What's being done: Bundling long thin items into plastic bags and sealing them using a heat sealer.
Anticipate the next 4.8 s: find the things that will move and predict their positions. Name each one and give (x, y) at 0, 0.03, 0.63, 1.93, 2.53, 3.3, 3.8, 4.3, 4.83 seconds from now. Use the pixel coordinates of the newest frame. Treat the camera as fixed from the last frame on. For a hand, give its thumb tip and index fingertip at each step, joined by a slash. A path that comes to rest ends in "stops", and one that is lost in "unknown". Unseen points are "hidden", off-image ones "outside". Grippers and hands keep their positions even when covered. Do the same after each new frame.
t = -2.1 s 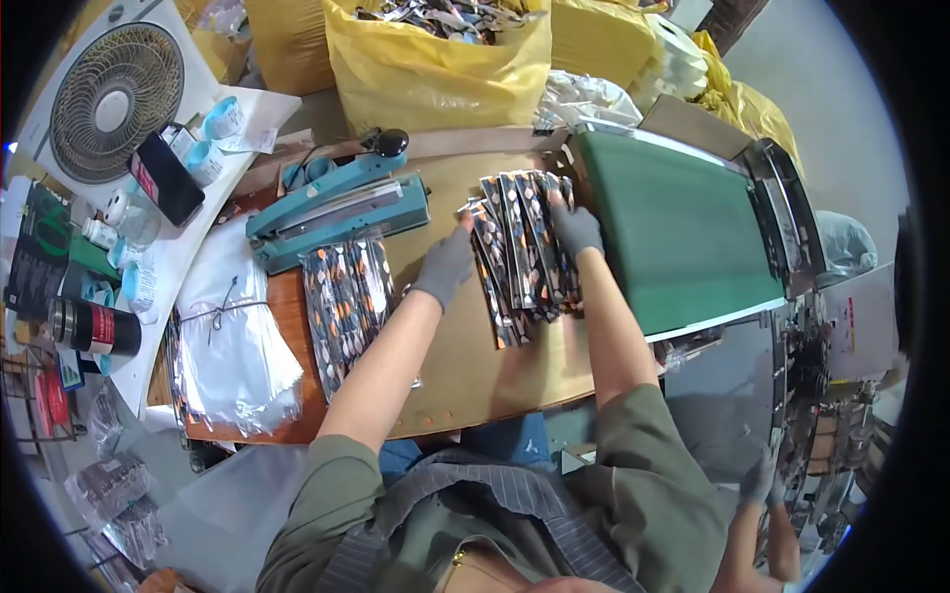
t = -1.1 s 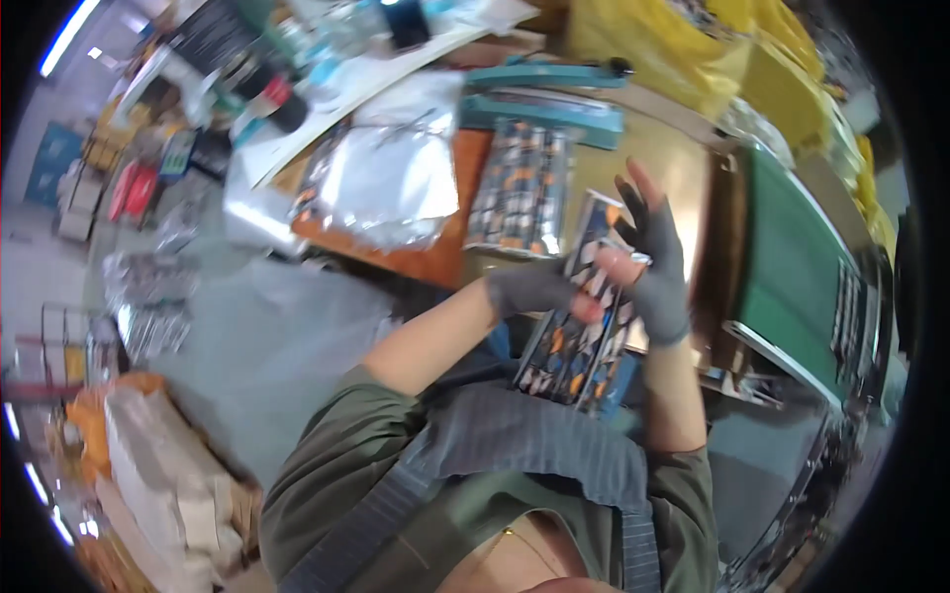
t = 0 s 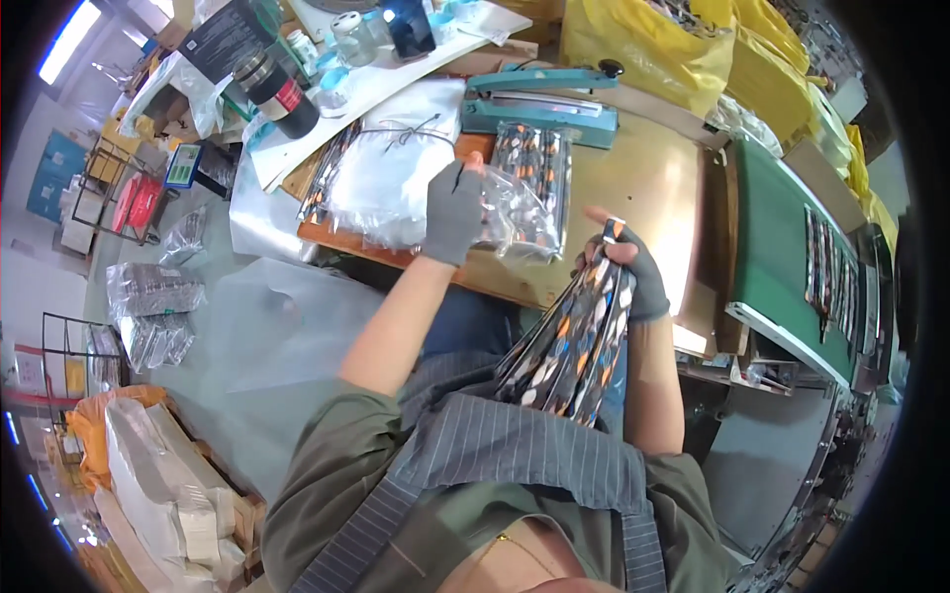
filled pack of wrapped chopsticks: (531, 178) (531, 178) (531, 178) (531, 178) (531, 178) (531, 178) (318, 264) (336, 363) hidden
bundle of wrapped chopsticks: (576, 338) (585, 340) (559, 337) (605, 181) (529, 180) (531, 179) (368, 231) (343, 355) hidden
small clear plastic bag: (515, 212) (533, 209) (564, 309) (606, 170) (529, 174) (531, 176) (365, 228) (343, 355) hidden
large translucent plastic sack: (289, 323) (289, 323) (289, 323) (289, 323) (289, 323) (289, 323) (289, 323) (323, 364) (271, 350)
left hand: (472, 164)/(483, 184) (496, 163)/(501, 181) (534, 364)/(506, 355) (632, 139)/(621, 114) (530, 151)/(529, 150) (495, 168)/(480, 176) (300, 271)/(288, 258) (277, 416)/(299, 429) (248, 414)/(257, 427)
right hand: (614, 248)/(586, 215) (612, 251)/(584, 215) (570, 344)/(559, 352) (667, 151)/(670, 151) (576, 58)/(590, 60) (560, 144)/(597, 136) (411, 225)/(397, 215) (359, 335)/(343, 335) (307, 261)/(284, 240)

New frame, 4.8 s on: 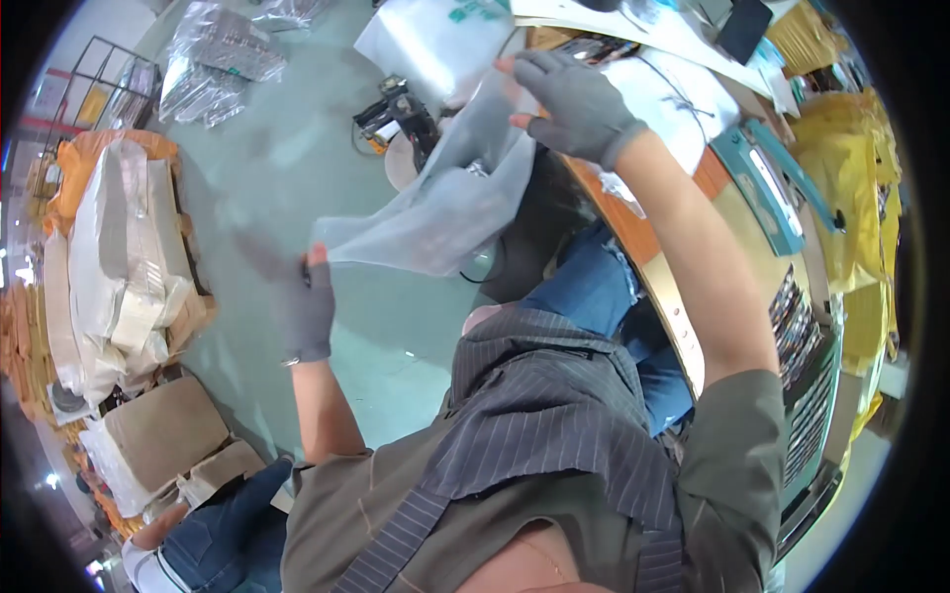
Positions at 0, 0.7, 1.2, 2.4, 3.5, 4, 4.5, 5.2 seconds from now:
large translucent plastic sack: (442, 200) (538, 178) stops
bundle of wrapped chopsticks: (794, 326) (794, 326) (794, 326) (746, 316) (729, 347) (681, 355) (681, 331) (788, 305)
small clear plastic bag: hidden (658, 149) (731, 309) (719, 256) hidden (754, 237) (692, 318) (792, 306)
left hand: (315, 247)/(314, 268) (692, 139)/(673, 141) (744, 264)/(745, 294) (774, 307)/(749, 283) (747, 347)/(757, 330) (761, 297)/(771, 286) (672, 394)/(662, 379) (820, 260)/(811, 257)
right hand: (533, 126)/(523, 83) (698, 350)/(718, 340) (736, 321)/(733, 325) (791, 325)/(782, 340) (783, 318)/(804, 280) (742, 294)/(735, 252) (667, 378)/(669, 374) (830, 331)/(831, 330)

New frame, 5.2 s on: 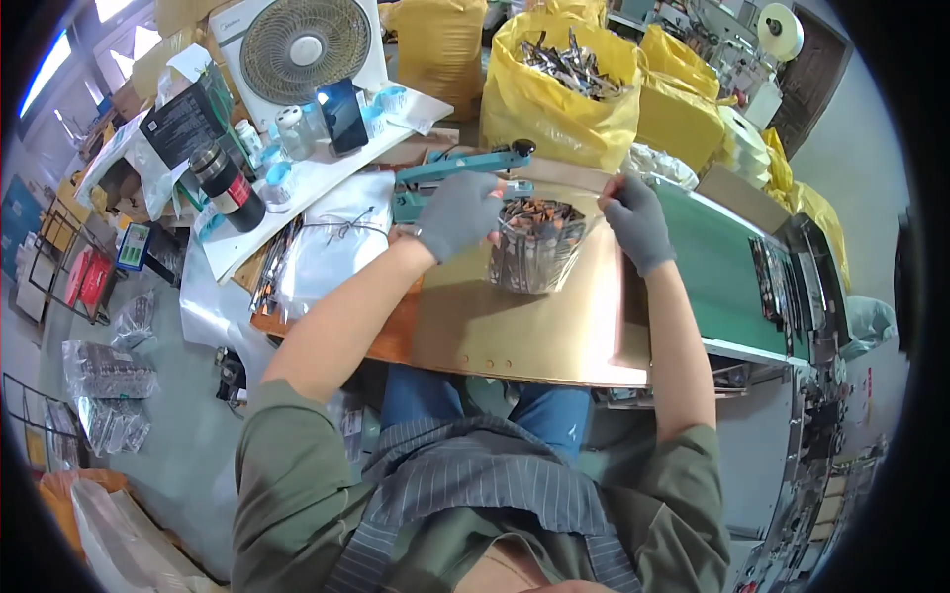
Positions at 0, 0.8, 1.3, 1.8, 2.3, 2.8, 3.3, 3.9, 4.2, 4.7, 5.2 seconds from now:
teal heat sealer: (453, 172) (453, 172) (453, 172) (453, 172) (453, 167) (458, 189) (472, 178) stops
bundle of wrapped chopsticks: (536, 245) (482, 267) (483, 284) (479, 285) (474, 260) (461, 269) (440, 281) (446, 265) stops
small clear plastic bag: (537, 242) (482, 261) (485, 278) (480, 278) (474, 256) (461, 267) (440, 278) (446, 265) stops
small clear plastic bag: hidden hidden hidden hidden hidden hidden hidden (459, 289) (494, 308) (445, 248) (479, 238)
single wrapped chopstick pair: hidden (728, 274) (728, 274) (728, 274) (728, 274) (728, 274) (728, 274) (728, 274) (728, 274) (629, 292) (605, 182)
left hand: (497, 195)/(500, 198) (477, 240)/(472, 234) (478, 243)/(476, 238) (476, 245)/(472, 240) (467, 206)/(466, 213) (460, 217)/(456, 218) (413, 230)/(402, 228) (432, 262)/(438, 278) (455, 292)/(475, 296) (455, 271)/(464, 262) (539, 255)/(536, 261)
right hand: (600, 203)/(601, 200) (502, 175)/(508, 197) (544, 140)/(561, 143) (542, 130)/(547, 133) (494, 119)/(509, 120) (514, 161)/(521, 167) (514, 334)/(535, 299) (527, 330)/(524, 316) (519, 298)/(533, 304) (607, 325)/(613, 329) (600, 297)/(605, 285)

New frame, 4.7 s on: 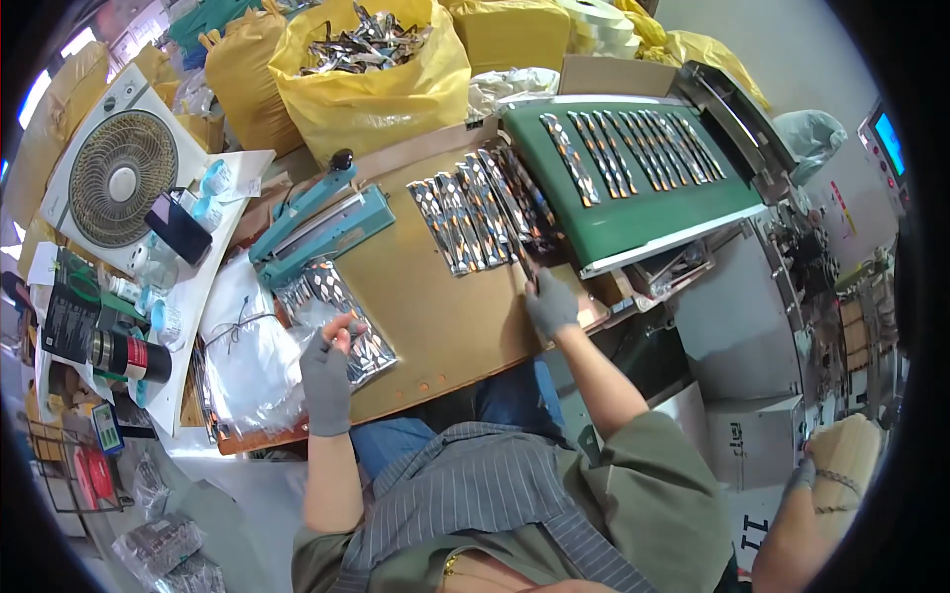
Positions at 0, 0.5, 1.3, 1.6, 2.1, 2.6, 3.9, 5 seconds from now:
bundle of wrapped chopsticks: (478, 212) (478, 212) (475, 215) (469, 234) (418, 236) (450, 399) (427, 237) (361, 308)
small clear plastic bag: (316, 319) (347, 284) (391, 249) (399, 261) (327, 267) hidden (426, 238) (357, 295)
single wrapped chopstick pair: (524, 259) (409, 188) hidden hidden hidden hidden hidden hidden
left hand: (336, 337)/(342, 319) (415, 265)/(418, 270) (446, 209)/(420, 214) (444, 212)/(422, 226) (432, 293)/(371, 218) (416, 357)/(422, 330) (351, 234)/(350, 236) (363, 299)/(345, 255)
right hand: (528, 287)/(537, 286) (492, 283)/(495, 264) (479, 196)/(509, 159) (453, 197)/(481, 195) (431, 283)/(418, 206) (384, 343)/(368, 337) (468, 195)/(469, 186) (358, 218)/(375, 227)

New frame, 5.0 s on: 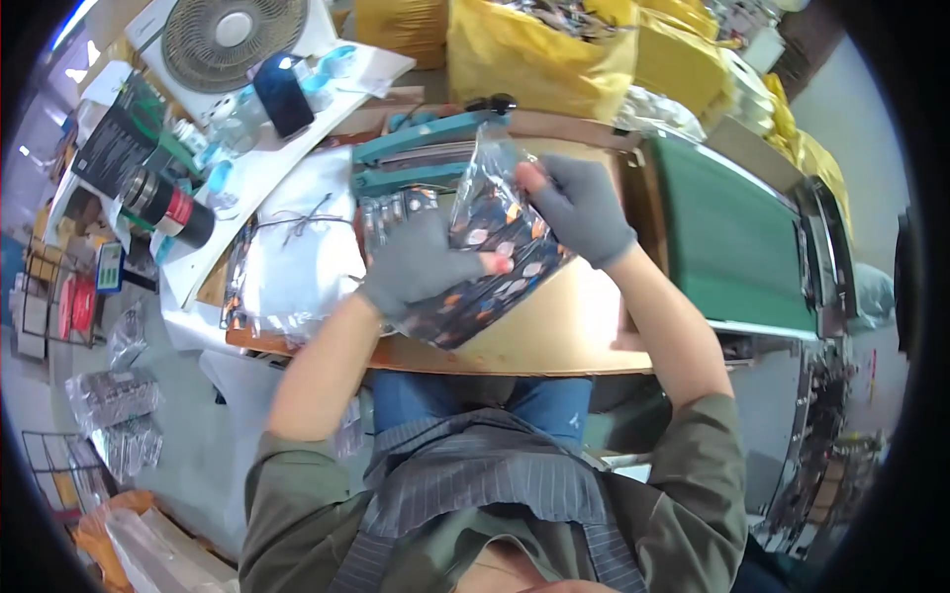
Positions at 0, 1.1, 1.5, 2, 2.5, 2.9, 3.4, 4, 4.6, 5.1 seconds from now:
large translucent plastic sack: (245, 397) (245, 397) (245, 397) (294, 469) (273, 477) (283, 442) (293, 427) (257, 437) (247, 430) (247, 430)
bundle of wrapped chopsticks: (393, 219) (397, 264) (402, 351) (181, 427) (218, 427) (232, 474) (247, 476) (255, 425) hidden hidden
small clear plastic bag: (393, 219) (397, 264) (402, 351) (181, 427) (218, 427) (232, 474) (247, 476) (255, 425) hidden hidden
bundle of wrapped chopsticks: (482, 264) (454, 239) (400, 319) (167, 427) (210, 419) (215, 461) (235, 465) (254, 419) hidden hidden
small clear plastic bag: (484, 249) (454, 234) (400, 319) (167, 427) (210, 419) (215, 461) (235, 465) (254, 419) hidden hidden
small clear plastic bag: hidden hidden hidden hidden hidden hidden hidden hidden (301, 298) (429, 271)
left hand: (501, 260)/(491, 202) (395, 256)/(368, 252) (368, 323)/(356, 300) (256, 487)/(249, 492) (247, 479)/(264, 485) (240, 486)/(252, 485) (236, 491)/(242, 479) (215, 489)/(234, 494) (293, 285)/(286, 278) (437, 287)/(445, 299)
right hand: (529, 173)/(535, 190) (503, 126)/(521, 129) (438, 317)/(407, 306) (147, 375)/(144, 390) (194, 392)/(195, 372) (254, 462)/(214, 425) (264, 457)/(238, 430) (277, 392)/(224, 376) (485, 343)/(496, 306) (493, 306)/(485, 305)

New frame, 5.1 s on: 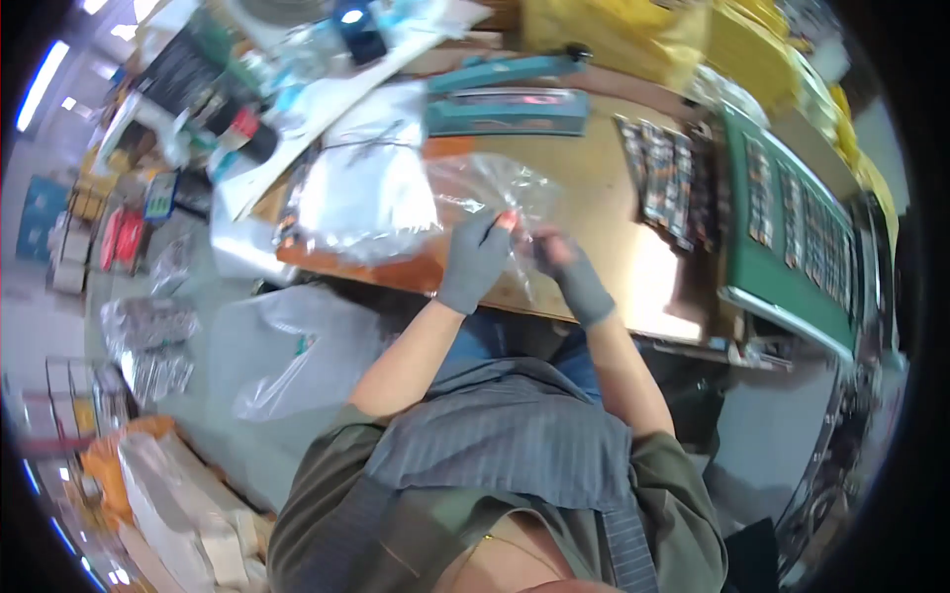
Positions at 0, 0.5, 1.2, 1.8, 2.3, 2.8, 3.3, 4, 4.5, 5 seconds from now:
bundle of wrapped chopsticks: (665, 181) (671, 163) (616, 199) (626, 191) (584, 219) (543, 193) (524, 318) (536, 305) (607, 161) (601, 172)
small clear plastic bag: (493, 200) (524, 203) (524, 163) (520, 172) (524, 199) (482, 175) (506, 222) (534, 282) (612, 159) (604, 170)
left hand: (500, 213)/(506, 229) (502, 203)/(518, 184) (597, 197)/(575, 159) (601, 192)/(575, 160) (595, 189)/(551, 174) (552, 238)/(549, 179) (499, 225)/(515, 220) (534, 350)/(513, 346) (544, 118)/(534, 126) (562, 112)/(568, 111)
right hand: (552, 243)/(544, 243) (634, 195)/(668, 155) (801, 207)/(822, 217) (702, 197)/(719, 176) (597, 185)/(590, 181) (539, 227)/(555, 149) (520, 246)/(489, 229) (549, 325)/(550, 320) (671, 139)/(675, 134) (675, 148)/(677, 146)

